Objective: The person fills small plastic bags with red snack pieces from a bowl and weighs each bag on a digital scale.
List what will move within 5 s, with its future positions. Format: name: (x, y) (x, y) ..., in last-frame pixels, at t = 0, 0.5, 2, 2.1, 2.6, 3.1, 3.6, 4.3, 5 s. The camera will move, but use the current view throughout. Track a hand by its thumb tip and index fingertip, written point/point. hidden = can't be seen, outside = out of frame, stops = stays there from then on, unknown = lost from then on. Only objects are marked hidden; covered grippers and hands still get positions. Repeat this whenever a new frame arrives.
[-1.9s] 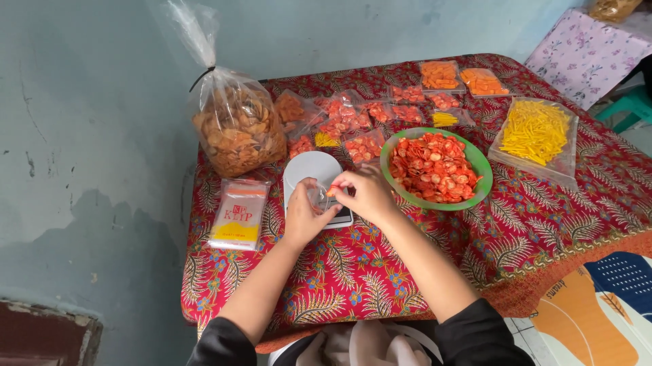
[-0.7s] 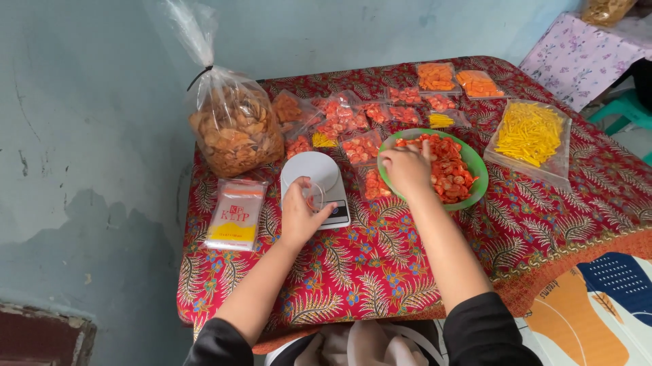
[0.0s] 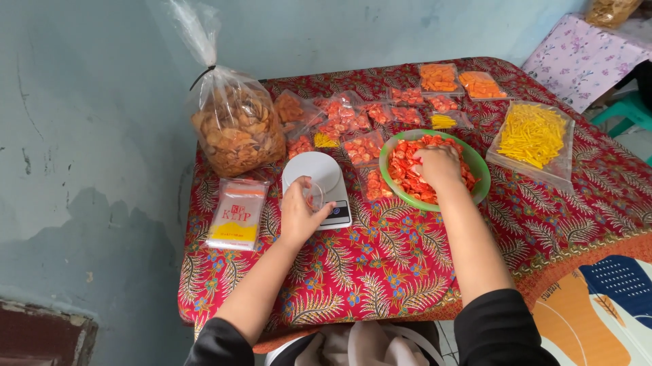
pinch of red snack pieces: hidden hidden hidden hidden hidden hidden hidden (423, 163) (328, 190)
right hand: (416, 167)/(415, 159) (424, 172)/(428, 164) (320, 195)/(320, 191) (337, 183)/(336, 180) (408, 181)/(412, 176) (409, 176)/(409, 176) (407, 177)/(409, 175) (418, 170)/(421, 165) (329, 196)/(327, 189)

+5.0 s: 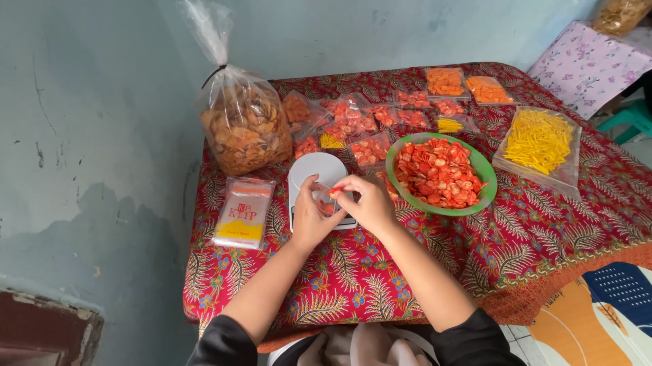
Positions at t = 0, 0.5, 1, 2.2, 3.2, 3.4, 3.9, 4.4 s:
small clear zip bag: (325, 202) (324, 202) (331, 196) (335, 198) (329, 195) (331, 198) (335, 194) (327, 187)
left hand: (348, 210)/(316, 177) (343, 204)/(312, 175) (341, 210)/(320, 174) (334, 199)/(333, 190) (334, 198)/(329, 190) (327, 191)/(330, 194) (335, 204)/(335, 191) (327, 196)/(329, 189)
right hand: (336, 196)/(333, 189) (330, 193)/(335, 191) (339, 190)/(336, 183) (342, 186)/(345, 163) (341, 185)/(340, 178) (345, 181)/(344, 175) (349, 177)/(349, 168) (341, 192)/(341, 172)

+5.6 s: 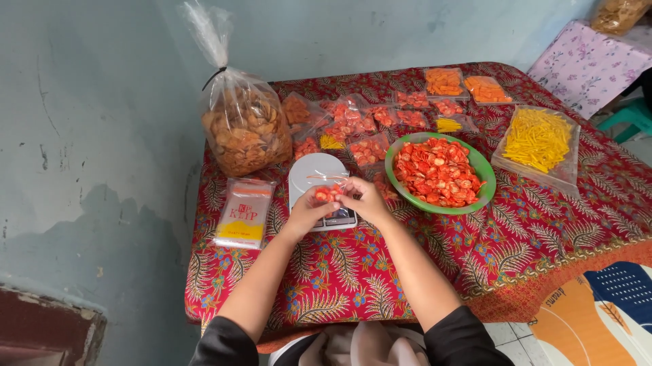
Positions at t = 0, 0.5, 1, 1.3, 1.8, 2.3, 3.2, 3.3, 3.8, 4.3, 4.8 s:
small clear zip bag: (328, 191) (336, 189) (336, 192) (333, 194) (330, 194) (332, 194) (336, 190) (334, 190) (318, 175) (322, 180) (337, 191)
left hand: (339, 206)/(334, 191) (325, 195)/(327, 189) (326, 195)/(329, 190) (327, 196)/(331, 195) (338, 202)/(330, 197) (330, 197)/(329, 198) (339, 211)/(335, 199) (337, 210)/(333, 197) (324, 190)/(324, 191) (325, 195)/(325, 185) (335, 203)/(337, 198)
right hand: (336, 200)/(338, 186) (345, 187)/(344, 176) (337, 192)/(342, 178) (336, 197)/(341, 174) (333, 198)/(336, 180) (336, 194)/(338, 177) (342, 185)/(345, 168) (344, 182)/(347, 164) (414, 169)/(418, 161) (415, 182)/(419, 179) (418, 170)/(420, 162)

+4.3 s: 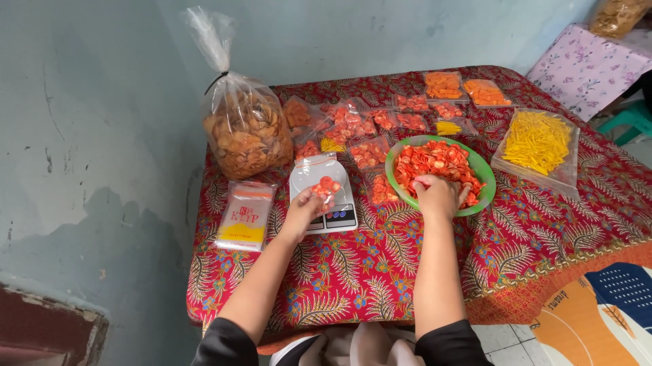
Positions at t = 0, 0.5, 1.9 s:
small clear zip bag: (322, 182) (338, 193) (346, 209)
pinch of red snack pieces: hidden (421, 169) (363, 193)
left hand: (325, 197)/(325, 187) (336, 205)/(337, 200) (346, 220)/(349, 209)
right hand: (415, 184)/(419, 181) (417, 172)/(419, 164) (366, 194)/(369, 179)

